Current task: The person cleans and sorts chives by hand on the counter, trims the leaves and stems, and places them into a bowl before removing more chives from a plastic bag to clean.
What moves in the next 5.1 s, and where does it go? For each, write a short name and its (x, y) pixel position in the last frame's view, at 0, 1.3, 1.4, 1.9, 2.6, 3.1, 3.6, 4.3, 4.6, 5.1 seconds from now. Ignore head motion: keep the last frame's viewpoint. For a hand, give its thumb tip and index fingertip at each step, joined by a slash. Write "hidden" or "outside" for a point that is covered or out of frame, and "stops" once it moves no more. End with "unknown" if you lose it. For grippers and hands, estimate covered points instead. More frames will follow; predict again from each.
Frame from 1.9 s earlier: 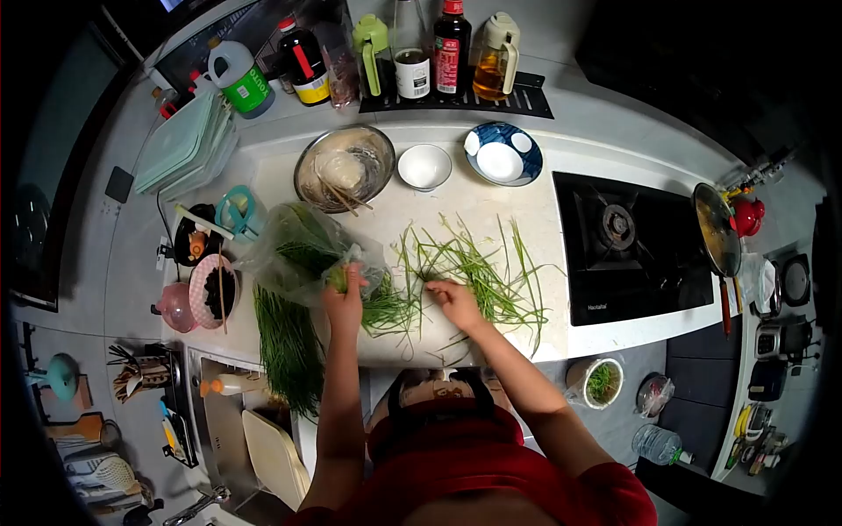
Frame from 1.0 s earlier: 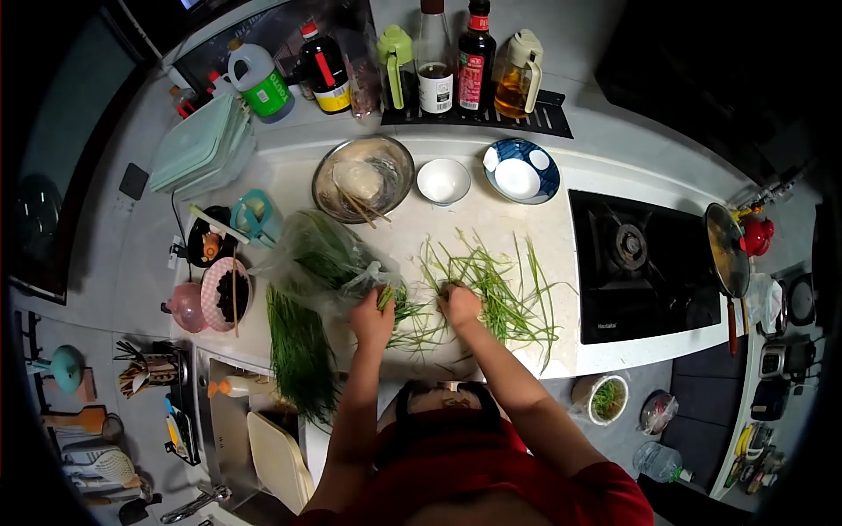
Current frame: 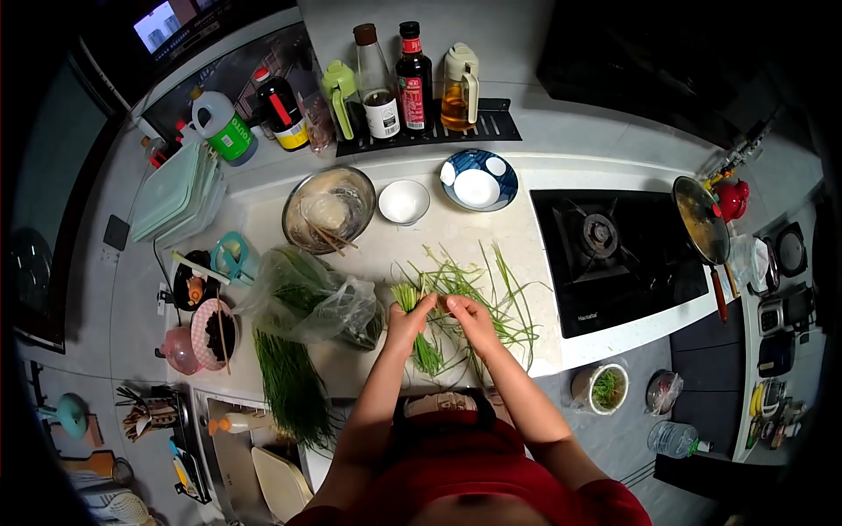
bunch of green chives: (414, 326) (390, 323) (398, 321) (423, 333) (413, 339) (409, 344) (410, 342) (396, 325) (392, 336) (338, 367)
left hand: (433, 296)/(433, 304) (403, 287)/(398, 288) (414, 293)/(406, 290) (446, 301)/(442, 303) (428, 297)/(431, 302) (424, 304)/(432, 308) (427, 303)/(432, 308) (414, 290)/(405, 296) (405, 298)/(406, 306) (319, 337)/(327, 339)
right hand: (447, 304)/(442, 302) (472, 315)/(473, 315) (472, 315)/(471, 315) (460, 320)/(450, 322) (456, 320)/(449, 323) (443, 322)/(435, 324) (444, 322)/(437, 326) (470, 309)/(465, 308) (427, 314)/(425, 311) (408, 356)/(396, 346)

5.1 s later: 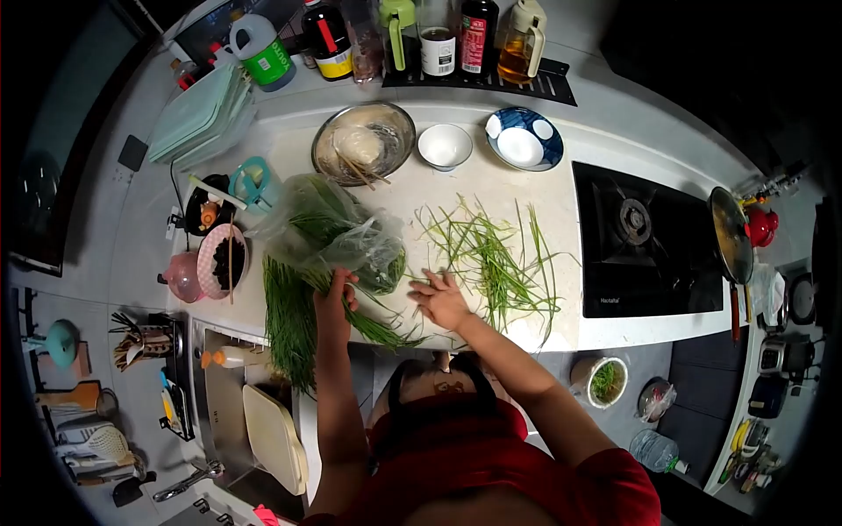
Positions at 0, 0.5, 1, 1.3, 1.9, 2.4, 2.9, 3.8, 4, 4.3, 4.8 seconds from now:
bunch of green chives: (353, 305) (396, 305) (428, 329) (437, 331) (475, 304) (475, 302) (461, 294) (509, 302) (513, 312) (516, 313) (509, 301)
loose pile of chive trimmings: (492, 260) (509, 259) (516, 270) (528, 257) stops
left hand: (337, 270)/(345, 274) (387, 272)/(396, 275) (424, 293)/(431, 298) (436, 295)/(441, 300) (481, 264)/(487, 272) (502, 289)/(495, 286) (479, 267)/(470, 267) (539, 281)/(532, 277) stops
right hand: (425, 307)/(415, 294) (507, 285)/(504, 272) (504, 331)/(512, 327) (531, 313)/(525, 315) (526, 289)/(526, 273) (528, 275)/(528, 264) (537, 284)/(538, 279) (554, 286)/(557, 272) (543, 290)/(536, 282) (544, 293)/(535, 289) (548, 292)/(544, 292)

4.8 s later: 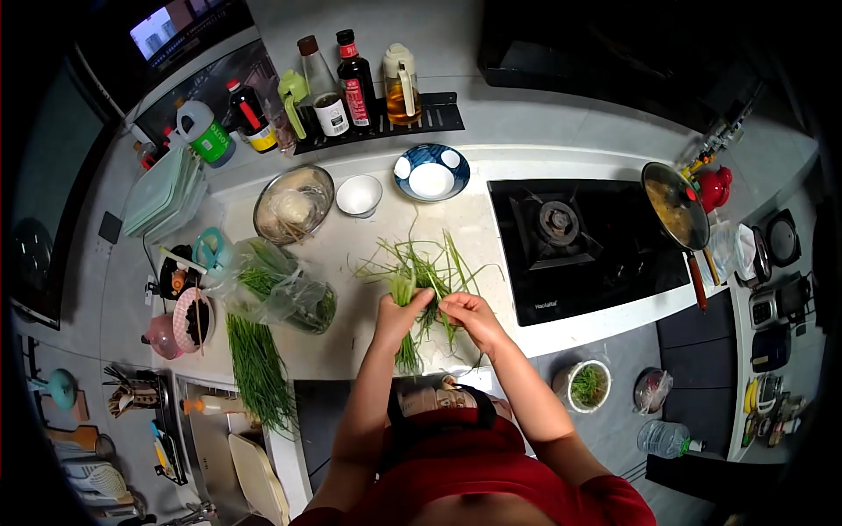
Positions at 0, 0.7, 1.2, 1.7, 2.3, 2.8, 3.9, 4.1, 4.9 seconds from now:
bunch of green chives: (404, 320) (400, 317) (381, 316) (408, 325) (377, 303) (399, 317) (448, 319) stops
left hand: (428, 291)/(427, 294) (416, 292)/(412, 293) (396, 287)/(389, 286) (433, 302)/(432, 302) (390, 278)/(385, 281) (388, 274)/(409, 278) (405, 292)/(397, 289) (427, 299)/(420, 293) (396, 290)/(382, 275)
right hand: (444, 306)/(441, 306) (449, 305)/(442, 309) (455, 305)/(447, 309) (445, 306)/(436, 312) (459, 307)/(452, 309) (453, 303)/(450, 301) (435, 316)/(434, 309) (435, 316)/(435, 310) (461, 295)/(442, 299)

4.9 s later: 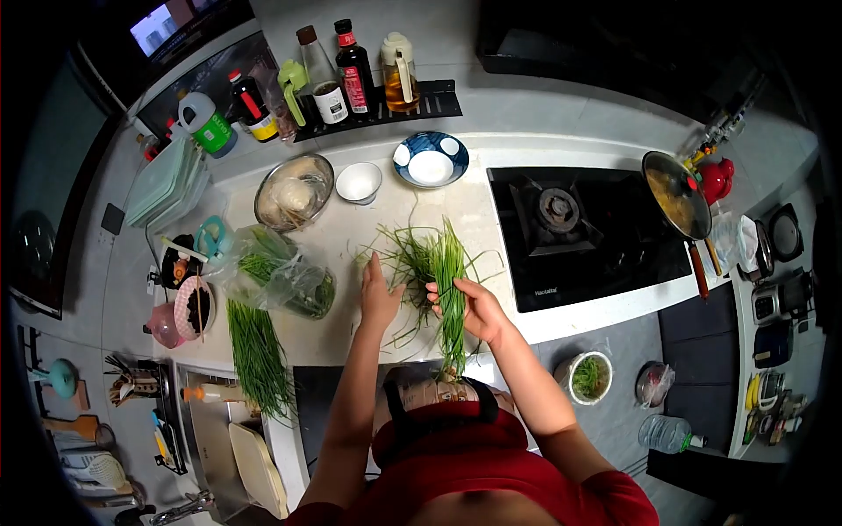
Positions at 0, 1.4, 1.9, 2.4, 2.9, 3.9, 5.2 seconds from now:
bunch of green chives: (450, 297) (465, 297) (470, 301) (463, 298) (467, 298) (477, 288) (472, 302)
left hand: (393, 273)/(380, 258) (448, 318)/(442, 312) (412, 290)/(407, 276) (437, 296)/(444, 292) (432, 300)/(426, 294) (441, 310)/(437, 310) (449, 317)/(447, 315)
right hand: (458, 277)/(438, 280) (478, 269)/(471, 265) (483, 269)/(479, 278) (470, 274)/(467, 280) (485, 267)/(478, 267) (481, 273)/(477, 273) (487, 279)/(483, 282)

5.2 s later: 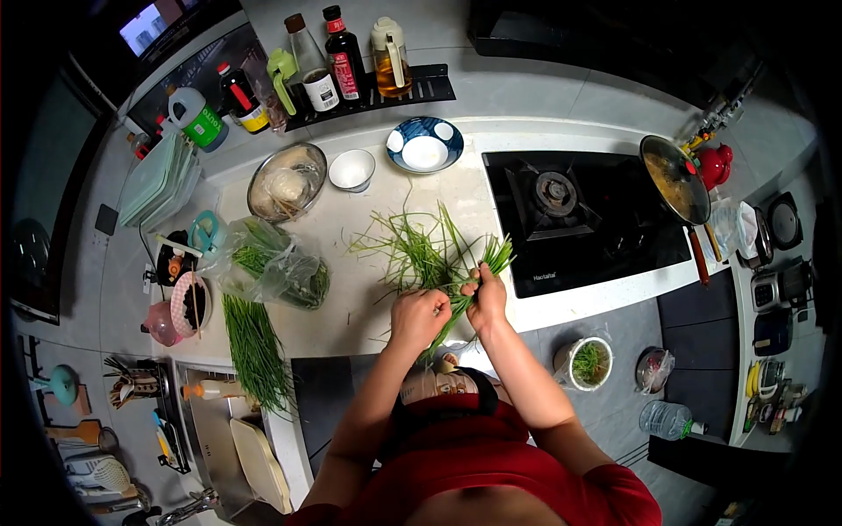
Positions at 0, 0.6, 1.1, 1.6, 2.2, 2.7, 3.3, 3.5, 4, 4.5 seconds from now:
left hand: (446, 304)/(444, 302) (402, 275)/(397, 273) (441, 317)/(437, 309) (448, 316)/(444, 312) (410, 283)/(409, 286) (442, 304)/(439, 295) (422, 298)/(430, 290) (419, 301)/(426, 291) (385, 294)/(394, 293) (440, 316)/(436, 312)
right hand: (485, 264)/(480, 267) (496, 264)/(491, 266) (501, 263)/(497, 263) (501, 263)/(497, 264) (494, 269)/(489, 271) (493, 262)/(489, 262) (484, 270)/(481, 268) (485, 270)/(484, 268) (493, 252)/(495, 278) (493, 252)/(495, 275)

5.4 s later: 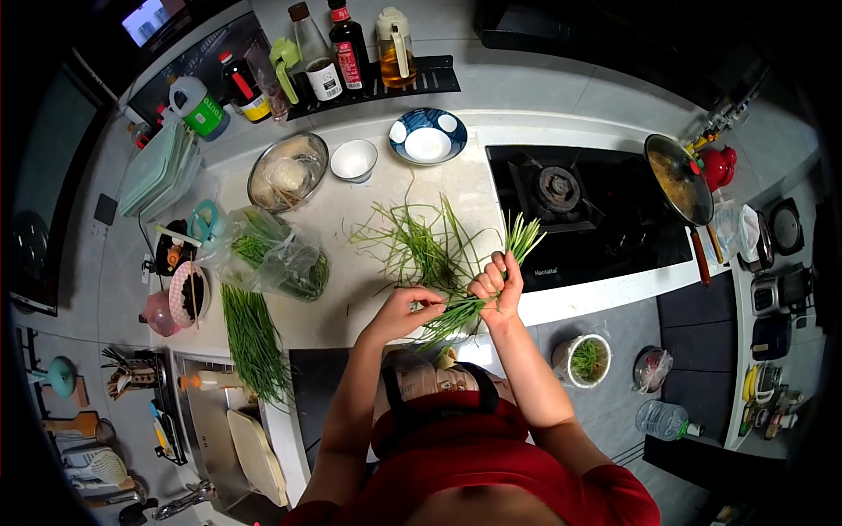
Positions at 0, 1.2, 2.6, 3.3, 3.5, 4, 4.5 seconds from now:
left hand: (440, 308)/(442, 304) (440, 310)/(440, 305) (443, 313)/(429, 314) (426, 300)/(423, 299) (392, 280)/(391, 274) (421, 298)/(423, 283) (436, 312)/(432, 301)

